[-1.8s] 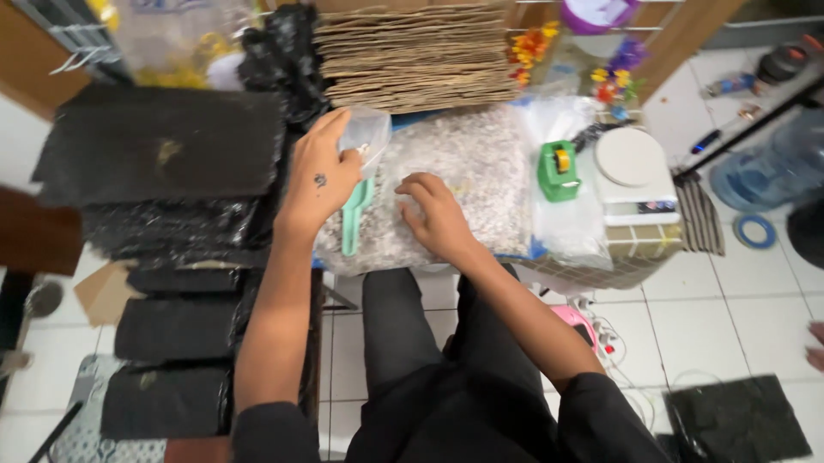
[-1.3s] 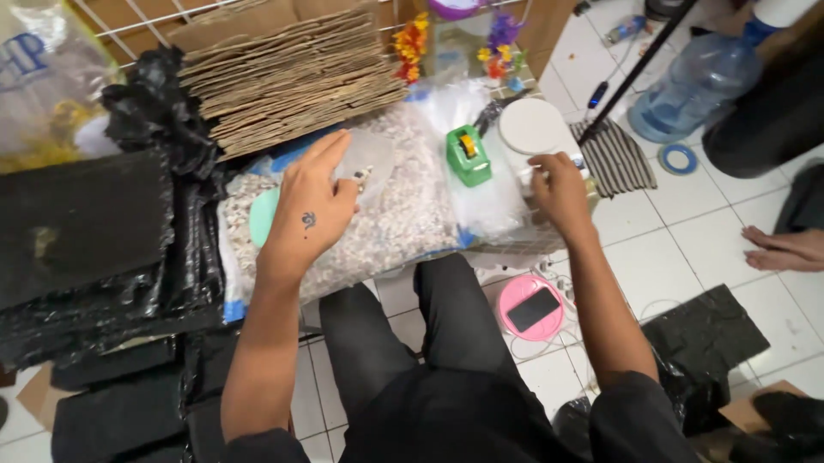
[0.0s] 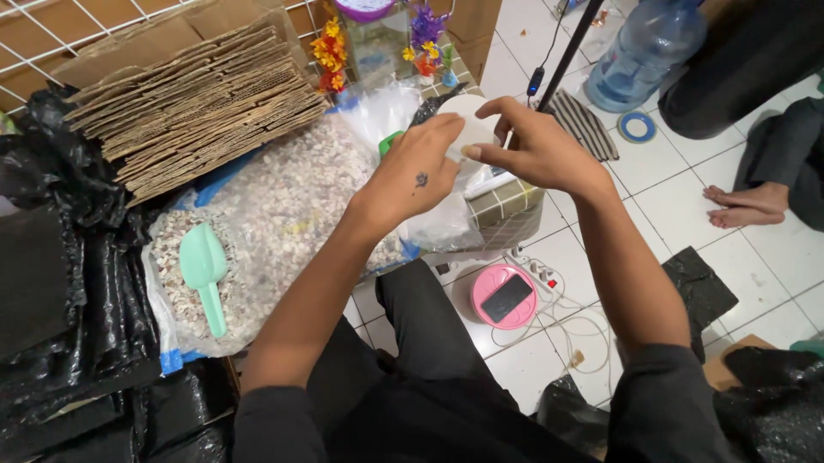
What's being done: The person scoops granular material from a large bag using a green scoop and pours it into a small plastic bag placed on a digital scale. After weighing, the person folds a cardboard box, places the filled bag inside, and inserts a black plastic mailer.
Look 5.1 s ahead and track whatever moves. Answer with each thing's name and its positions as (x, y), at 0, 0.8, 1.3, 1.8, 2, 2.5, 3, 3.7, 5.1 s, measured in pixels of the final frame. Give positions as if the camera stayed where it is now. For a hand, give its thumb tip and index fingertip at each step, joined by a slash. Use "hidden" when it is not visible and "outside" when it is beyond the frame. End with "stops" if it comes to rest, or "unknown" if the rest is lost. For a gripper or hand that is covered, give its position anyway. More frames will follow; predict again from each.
small clear plastic bag: (467, 129) (479, 121) (476, 124) (477, 123) (476, 120) (476, 112) (448, 124) (477, 113) (477, 113)
left hand: (442, 159)/(472, 129) (451, 111)/(466, 95) (450, 114)/(461, 105) (459, 104)/(463, 94) (450, 108)/(460, 86) (465, 110)/(458, 82) (285, 199)/(274, 177) (218, 320)/(197, 305) (178, 309)/(174, 292)
right hand: (477, 153)/(482, 116) (523, 99)/(497, 103) (509, 104)/(479, 99) (504, 106)/(483, 99) (507, 105)/(476, 86) (479, 103)/(474, 81) (401, 103)/(396, 75) (259, 276)/(230, 259) (202, 302)/(182, 288)

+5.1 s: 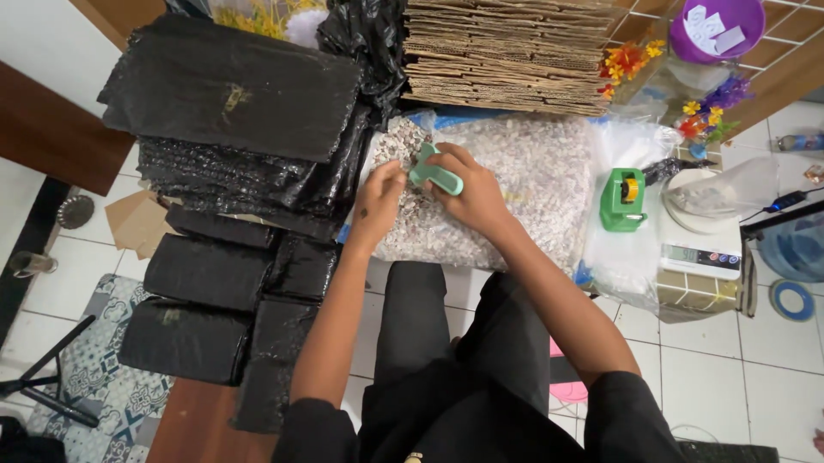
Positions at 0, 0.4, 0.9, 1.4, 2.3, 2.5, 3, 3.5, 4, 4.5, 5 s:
mint green plastic scoop: (431, 171) (431, 175) (430, 172) (465, 151) (591, 171) (646, 186) outside outside outside (762, 151) (510, 155)
left hand: (404, 179)/(400, 164) (405, 186)/(401, 154) (408, 189)/(412, 149) (418, 168)/(435, 121) (571, 175)/(572, 159) (631, 185)/(632, 153) (643, 209)/(647, 180) (633, 212)/(634, 191) (629, 221)/(635, 199) (539, 183)/(540, 133) (436, 183)/(419, 144)
right hand: (426, 186)/(424, 165) (430, 189)/(424, 153) (427, 186)/(423, 150) (464, 159)/(473, 130) (631, 178)/(604, 168) (689, 194)/(655, 187) outside outside outside (754, 157)/(805, 122) (510, 161)/(518, 135)

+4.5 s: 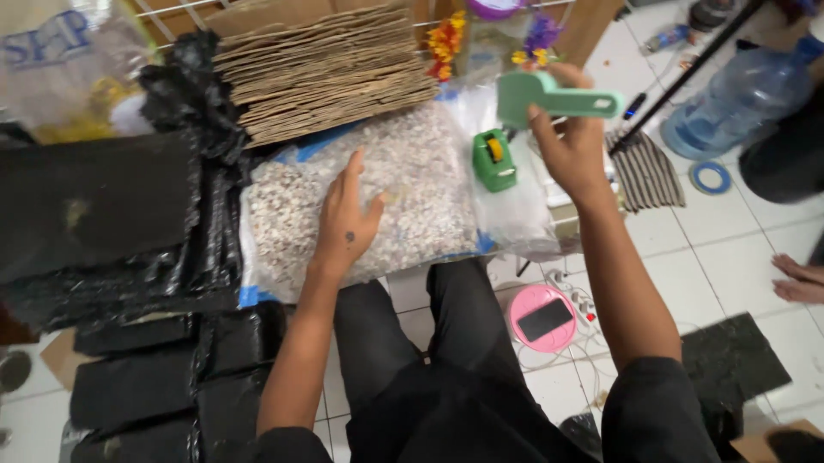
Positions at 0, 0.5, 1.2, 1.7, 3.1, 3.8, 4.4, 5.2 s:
mint green plastic scoop: (548, 99) (353, 181) (292, 193) (310, 182) (561, 130) (649, 83) (659, 82) (634, 97)
left hand: (384, 198)/(361, 155) (304, 230)/(274, 200) (280, 225)/(265, 190) (278, 226)/(276, 182) (410, 183)/(423, 148) (498, 152)/(513, 127) (577, 97)/(575, 85) (567, 105)/(574, 99)
right hand: (533, 111)/(551, 70) (350, 189)/(349, 161) (287, 203)/(283, 179) (294, 182)/(312, 185) (578, 127)/(563, 135) (635, 89)/(656, 61) (630, 74)/(655, 47) (613, 122)/(638, 69)

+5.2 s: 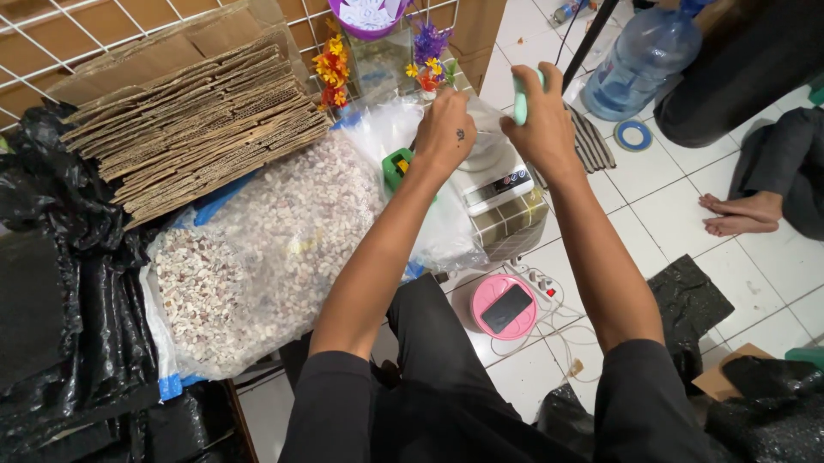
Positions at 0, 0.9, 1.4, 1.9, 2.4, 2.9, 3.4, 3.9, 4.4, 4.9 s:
mint green plastic scoop: (521, 98) (534, 84) (343, 186) (207, 284) (191, 279) (195, 274) (212, 246) (261, 222) (349, 187) (511, 127)
left hand: (459, 116)/(466, 107) (432, 160)/(435, 142) (222, 277)/(215, 259) (179, 321)/(167, 296) (182, 317)/(175, 295) (197, 317)/(186, 290) (178, 304)/(148, 258) (202, 281)/(190, 245) (288, 243)/(285, 202) (378, 210)/(385, 176)
right hand: (508, 126)/(517, 69) (521, 99)/(533, 35) (329, 204)/(338, 160) (199, 298)/(194, 265) (192, 298)/(183, 266) (190, 292)/(188, 263) (204, 246)/(224, 244) (274, 216)/(276, 226) (366, 180)/(360, 186) (530, 122)/(527, 111)

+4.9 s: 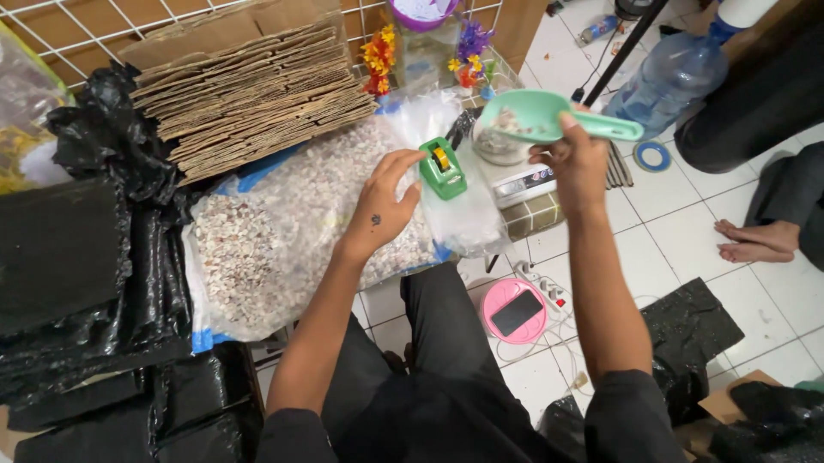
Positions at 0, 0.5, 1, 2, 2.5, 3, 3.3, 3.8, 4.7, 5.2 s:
mint green plastic scoop: (548, 120) (582, 93) (581, 92) (405, 163) (274, 229) (254, 236) (251, 237) (251, 239) (291, 203) (362, 176)
left hand: (417, 188)/(427, 154) (425, 187)/(433, 159) (423, 189)/(430, 162) (269, 232)/(261, 209) (225, 280)/(214, 249) (239, 283)/(240, 256) (236, 288)/(231, 254) (231, 289)/(223, 249) (227, 262)/(221, 222) (286, 224)/(286, 183)
right hand: (569, 115)/(564, 106) (587, 91)/(587, 79) (576, 97)/(587, 75) (401, 162)/(404, 139) (269, 228)/(272, 210) (247, 245)/(249, 225) (247, 243)/(247, 224) (245, 244)/(249, 227) (302, 197)/(303, 185) (379, 171)/(374, 159)

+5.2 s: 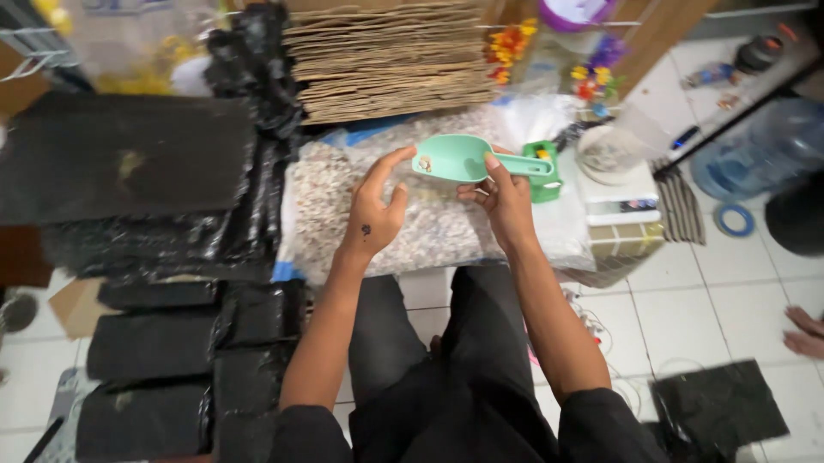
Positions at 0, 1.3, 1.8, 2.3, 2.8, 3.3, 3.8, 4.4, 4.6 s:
mint green plastic scoop: (472, 159) (738, 103) (580, 144) (411, 180) (359, 194) (346, 193) (347, 189) (394, 169) (427, 166)
left hand: (399, 186)/(415, 147) (522, 169)/(534, 145) (450, 167)/(458, 144) (321, 213)/(327, 185) (315, 230)/(325, 205) (317, 228)/(327, 206) (315, 226)/(323, 198) (327, 206)/(337, 166) (349, 199)/(358, 163)
right hand: (493, 158)/(487, 147) (727, 105)/(760, 72) (583, 139)/(593, 119) (411, 179)/(413, 161) (353, 200)/(360, 181) (340, 201)/(346, 181) (341, 195)/(347, 176) (407, 168)/(407, 157) (443, 164)/(440, 154)

